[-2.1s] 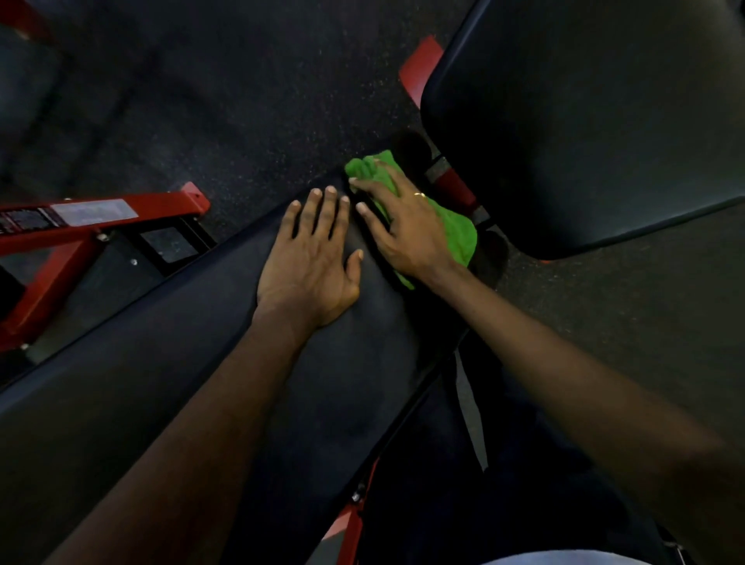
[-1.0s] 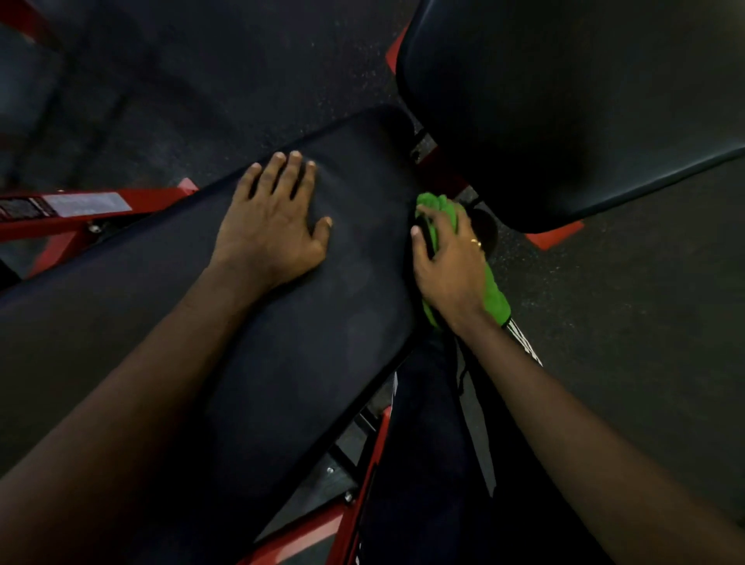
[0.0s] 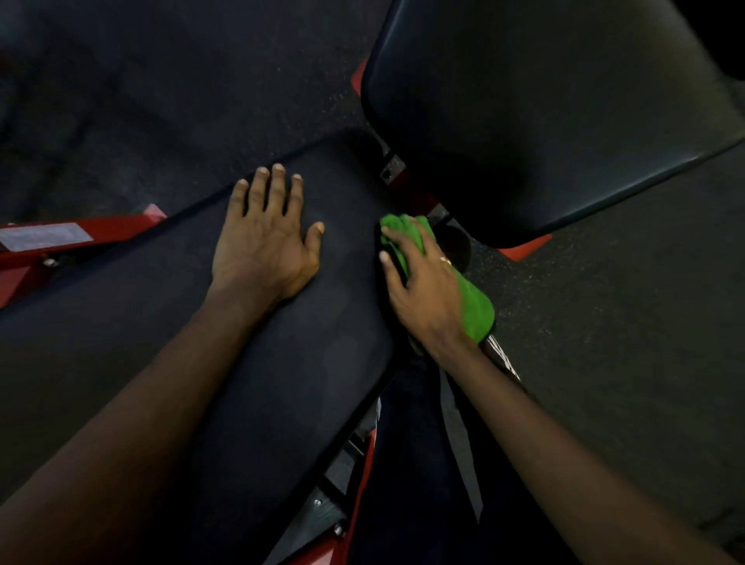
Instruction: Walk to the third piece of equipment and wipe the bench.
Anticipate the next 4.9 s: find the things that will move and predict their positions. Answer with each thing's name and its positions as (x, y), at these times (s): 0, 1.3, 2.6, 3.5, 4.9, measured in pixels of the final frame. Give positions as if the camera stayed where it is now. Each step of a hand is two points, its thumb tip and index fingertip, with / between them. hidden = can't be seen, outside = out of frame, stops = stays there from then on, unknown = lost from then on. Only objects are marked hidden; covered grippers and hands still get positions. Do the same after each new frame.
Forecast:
green towel with black trim: (440, 277) (313, 156) (314, 139) (187, 182) (359, 256)
left hand: (316, 223)/(288, 173) (287, 254)/(273, 202) (290, 252)/(273, 203) (248, 332)/(233, 272) (255, 328)/(238, 271)
right hand: (386, 252)/(386, 230) (236, 148)/(247, 157) (269, 133)/(266, 139) (90, 242)/(100, 247) (301, 256)/(298, 218)

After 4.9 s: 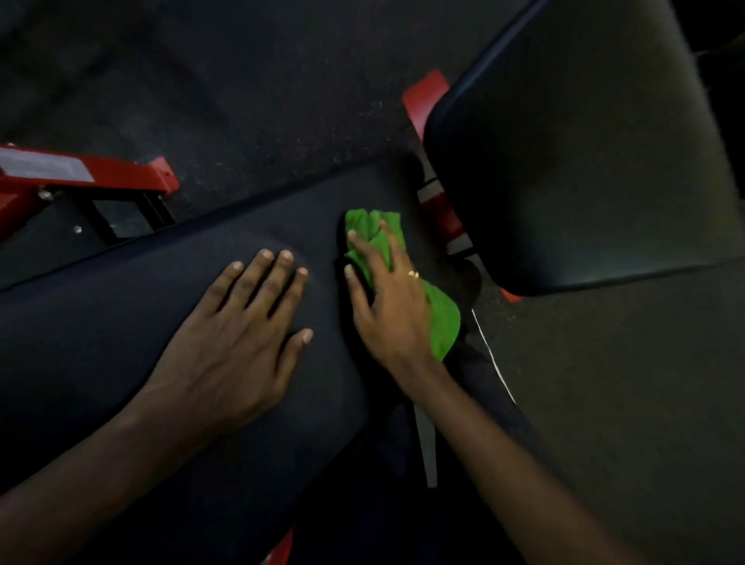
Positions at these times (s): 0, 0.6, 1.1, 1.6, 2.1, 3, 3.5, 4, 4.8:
green towel with black trim: (403, 280) (406, 373) (366, 427) (437, 365) (442, 354) (453, 337) (441, 360) (342, 486) (366, 451)
left hand: (300, 328)/(289, 268) (342, 313)/(347, 260) (345, 317)/(352, 257) (347, 298)/(359, 250) (373, 333)/(381, 280) (375, 351)/(387, 290) (374, 339)/(394, 292) (370, 333)/(389, 289) (327, 363)/(341, 312)
right hand: (349, 267)/(353, 230) (363, 370)/(363, 337) (312, 433)/(317, 405) (423, 353)/(429, 337) (432, 343)/(439, 321) (458, 317)/(464, 304) (431, 351)/(437, 333) (293, 495)/(303, 453) (351, 437)/(366, 409)

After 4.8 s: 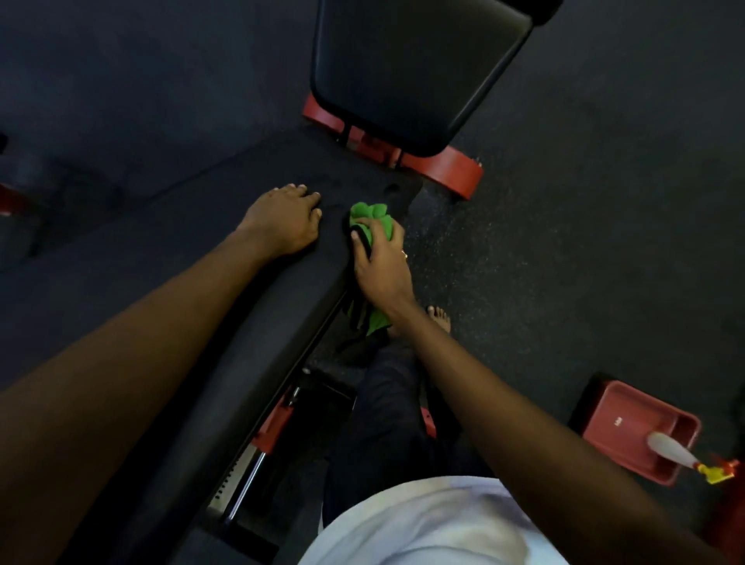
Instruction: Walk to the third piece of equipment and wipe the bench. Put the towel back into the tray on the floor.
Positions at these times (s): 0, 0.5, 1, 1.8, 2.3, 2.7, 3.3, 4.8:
green towel with black trim: (374, 247) (372, 205) (396, 183) outside hidden hidden hidden hidden
left hand: (318, 209)/(314, 188) (292, 207)/(273, 183) (295, 206)/(274, 183) outside unknown
right hand: (354, 232)/(358, 222) (332, 197)/(333, 181) (353, 183)/(351, 170) outside unknown

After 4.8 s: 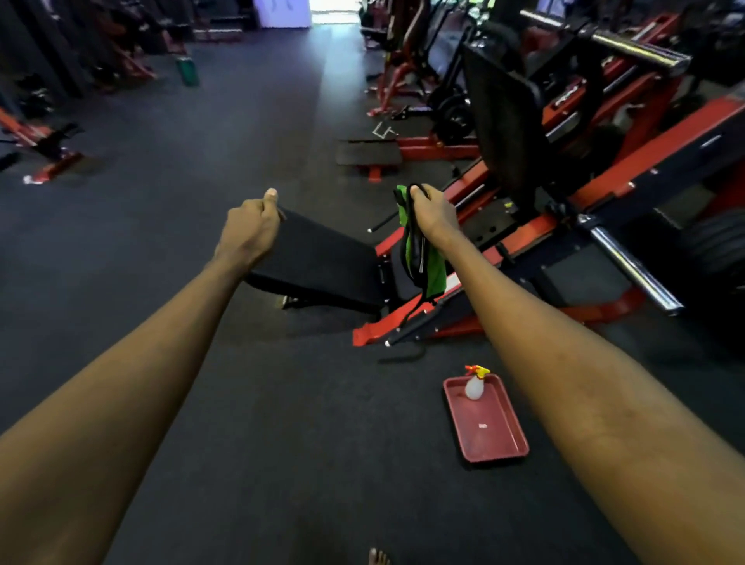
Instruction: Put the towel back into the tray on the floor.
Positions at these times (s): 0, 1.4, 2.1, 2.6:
green towel with black trim: (420, 245) (593, 282) (520, 376) (488, 412)
left hand: (270, 191)/(285, 221) (550, 191)/(543, 218) (522, 319)/(517, 330) (454, 409)/(443, 420)
right hand: (412, 189)/(404, 197) (609, 240)/(610, 238) (522, 371)/(532, 371) (489, 414)/(500, 415)

